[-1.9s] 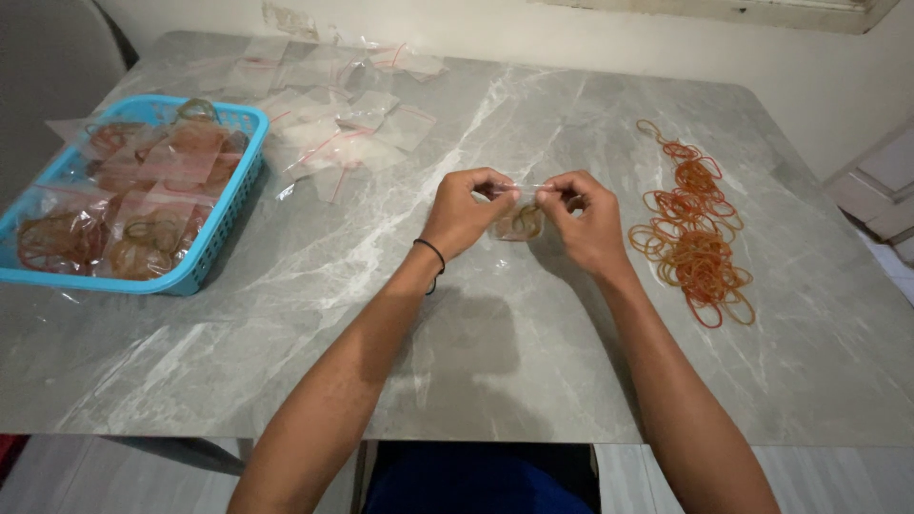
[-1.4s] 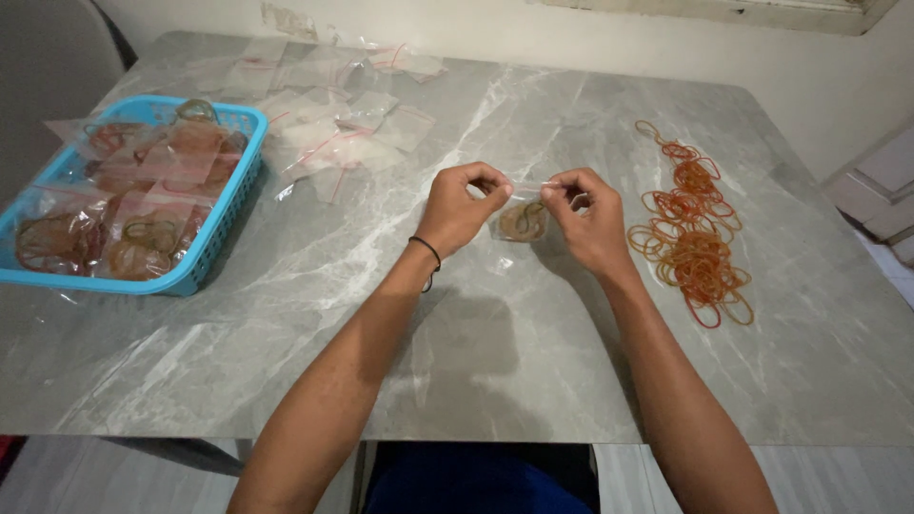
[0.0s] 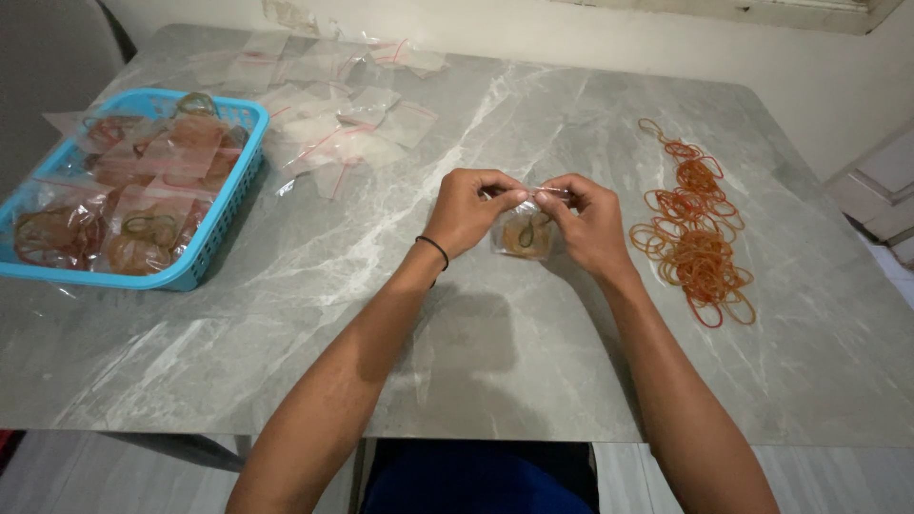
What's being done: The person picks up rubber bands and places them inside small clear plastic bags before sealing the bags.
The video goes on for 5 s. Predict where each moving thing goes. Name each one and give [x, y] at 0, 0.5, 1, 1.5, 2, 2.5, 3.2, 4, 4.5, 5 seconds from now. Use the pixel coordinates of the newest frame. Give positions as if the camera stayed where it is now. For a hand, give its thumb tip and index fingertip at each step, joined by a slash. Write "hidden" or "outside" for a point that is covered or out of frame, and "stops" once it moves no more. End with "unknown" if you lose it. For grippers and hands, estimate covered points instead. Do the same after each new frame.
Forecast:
left hand: [526, 195]/[528, 188] [528, 200]/[528, 192] [526, 201]/[528, 192] [524, 195]/[524, 187] [532, 200]/[531, 189] [532, 201]/[530, 193] [509, 185]/[514, 180] [507, 185]/[511, 179] [506, 186]/[508, 181] [522, 196]/[521, 186]
right hand: [538, 195]/[538, 190] [535, 196]/[535, 192] [536, 195]/[536, 193] [538, 197]/[539, 191] [533, 199]/[537, 193] [533, 200]/[537, 196] [554, 185]/[556, 184] [553, 184]/[554, 182] [549, 184]/[551, 183] [543, 189]/[544, 189]

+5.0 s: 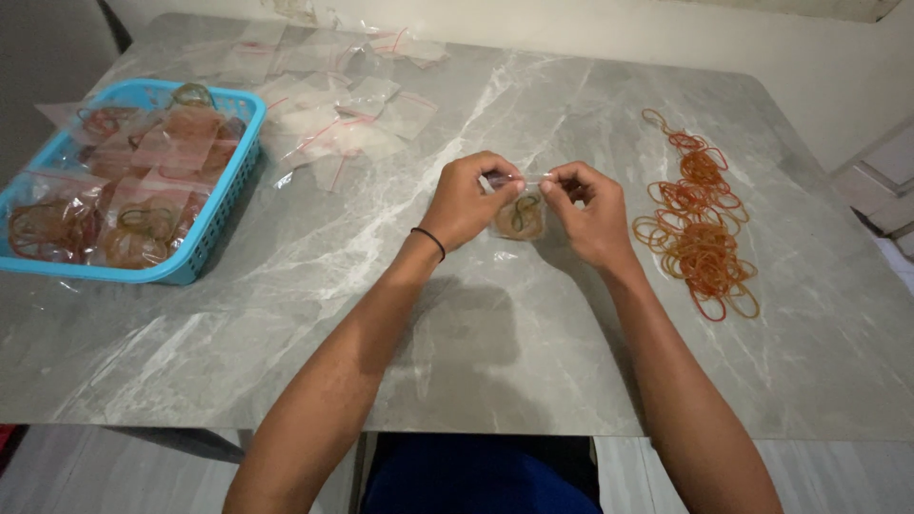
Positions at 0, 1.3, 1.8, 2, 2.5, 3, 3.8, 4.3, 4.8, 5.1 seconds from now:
small clear bag filled with rubber bands: [520, 211] [521, 219] [519, 216] [518, 213] [518, 206] [515, 202] [521, 210] [446, 180] [145, 135] [136, 145]
left hand: [522, 188]/[522, 178] [525, 192]/[524, 189] [524, 193]/[523, 188] [520, 190]/[521, 183] [504, 178]/[507, 172] [521, 194]/[523, 175] [524, 195]/[520, 188] [452, 151]/[454, 150] [132, 93]/[131, 103] [108, 156]/[136, 157]
right hand: [544, 181]/[545, 181] [532, 191]/[536, 187] [536, 189]/[541, 186] [538, 186]/[541, 185] [547, 183]/[548, 180] [535, 192]/[540, 189] [539, 194]/[540, 190] [550, 196]/[546, 184] [531, 213]/[526, 215] [531, 222]/[524, 224]

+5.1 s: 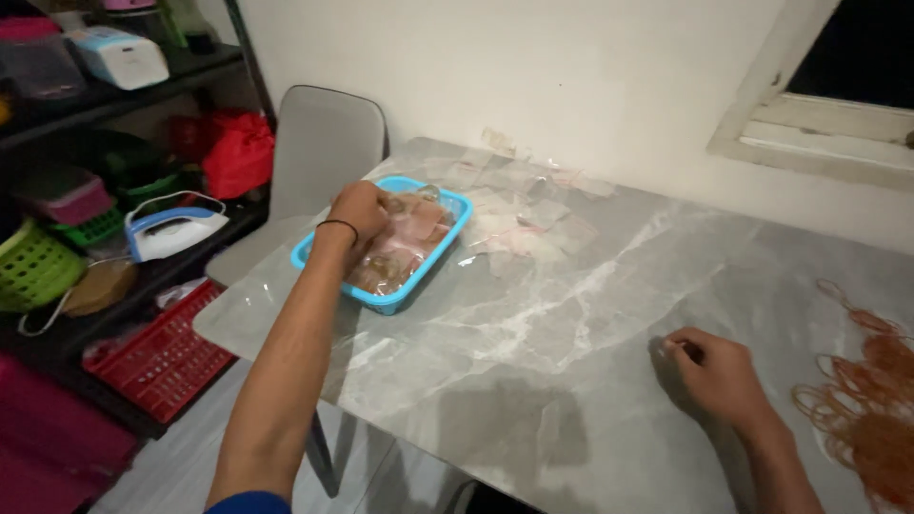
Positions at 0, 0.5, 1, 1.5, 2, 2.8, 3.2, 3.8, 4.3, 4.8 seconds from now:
empty clear zip bag: hidden hidden [549, 245] [658, 311] [682, 319] [682, 327] [664, 317] [670, 323] stops
left hand: [373, 217]/[386, 221] [538, 245]/[555, 235] [561, 269]/[570, 254] [639, 290]/[641, 270] [631, 283]/[634, 274] [667, 340]/[673, 334] [665, 323]/[665, 317] [678, 328]/[672, 323] stops
right hand: [673, 348]/[664, 348] [662, 354]/[656, 352] [655, 356]/[647, 351] [668, 334]/[668, 328] [699, 333]/[712, 316] [684, 326]/[701, 306] [664, 335]/[675, 322] [670, 336]/[674, 327] [686, 328]/[683, 329] [669, 343]/[676, 326]

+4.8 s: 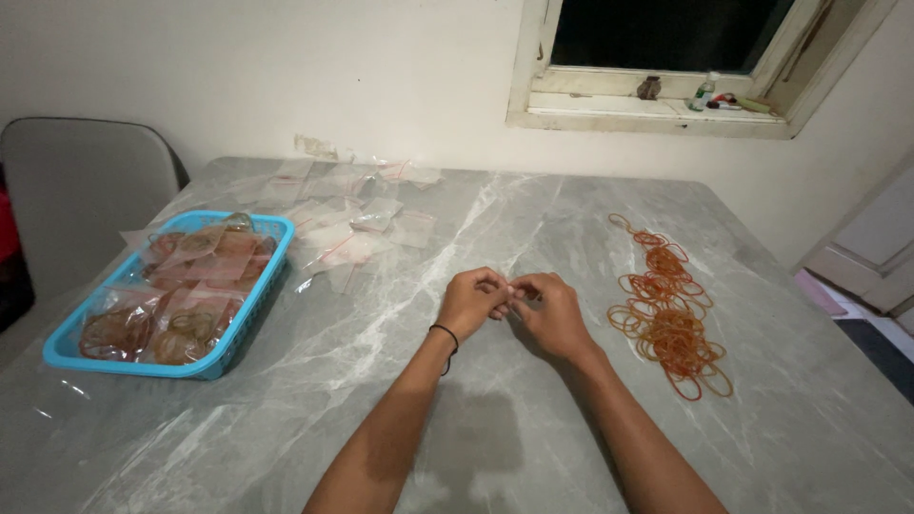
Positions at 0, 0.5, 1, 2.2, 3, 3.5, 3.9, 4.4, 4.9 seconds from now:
empty clear zip bag: [508, 291] [511, 291] [514, 290] [512, 295] [472, 286] [474, 286] [472, 284] hidden hidden
left hand: [512, 294]/[511, 289] [509, 297]/[507, 299] [507, 295]/[504, 297] [504, 303]/[511, 289] [486, 302]/[481, 287] [485, 301]/[482, 287] [482, 298]/[478, 282] [465, 285]/[459, 269] [466, 288]/[460, 271]
right hand: [510, 305]/[512, 288] [517, 297]/[521, 295] [520, 300]/[520, 290] [508, 308]/[509, 293] [620, 287]/[645, 289] [643, 286]/[656, 291] [621, 271]/[621, 270] [476, 339]/[476, 338] [578, 284]/[583, 266]

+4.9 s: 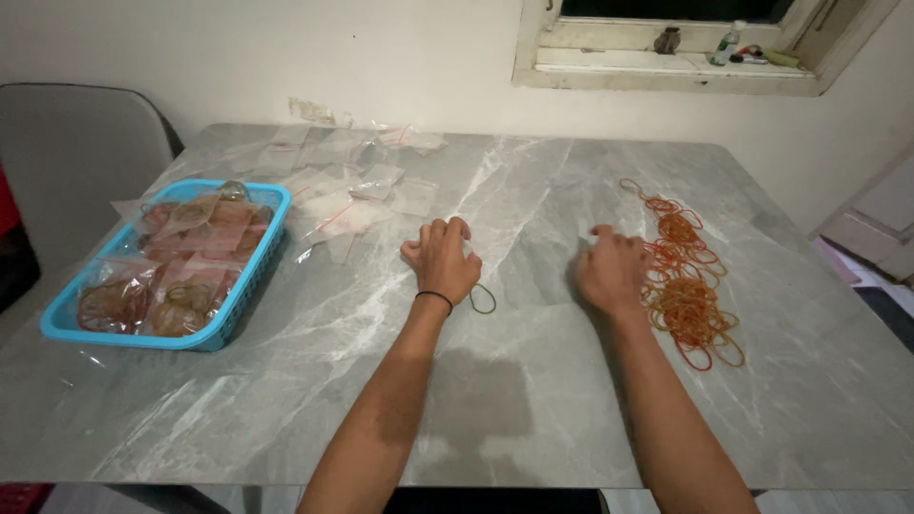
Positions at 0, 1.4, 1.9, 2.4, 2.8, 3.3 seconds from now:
olive yellow rubber band: hidden hidden [604, 260] [558, 273] [573, 275] [567, 280]
right hand: [586, 254]/[593, 236] [637, 254]/[639, 263] [613, 260]/[598, 255] [564, 268]/[539, 256] [600, 257]/[590, 248] [578, 267]/[584, 272]

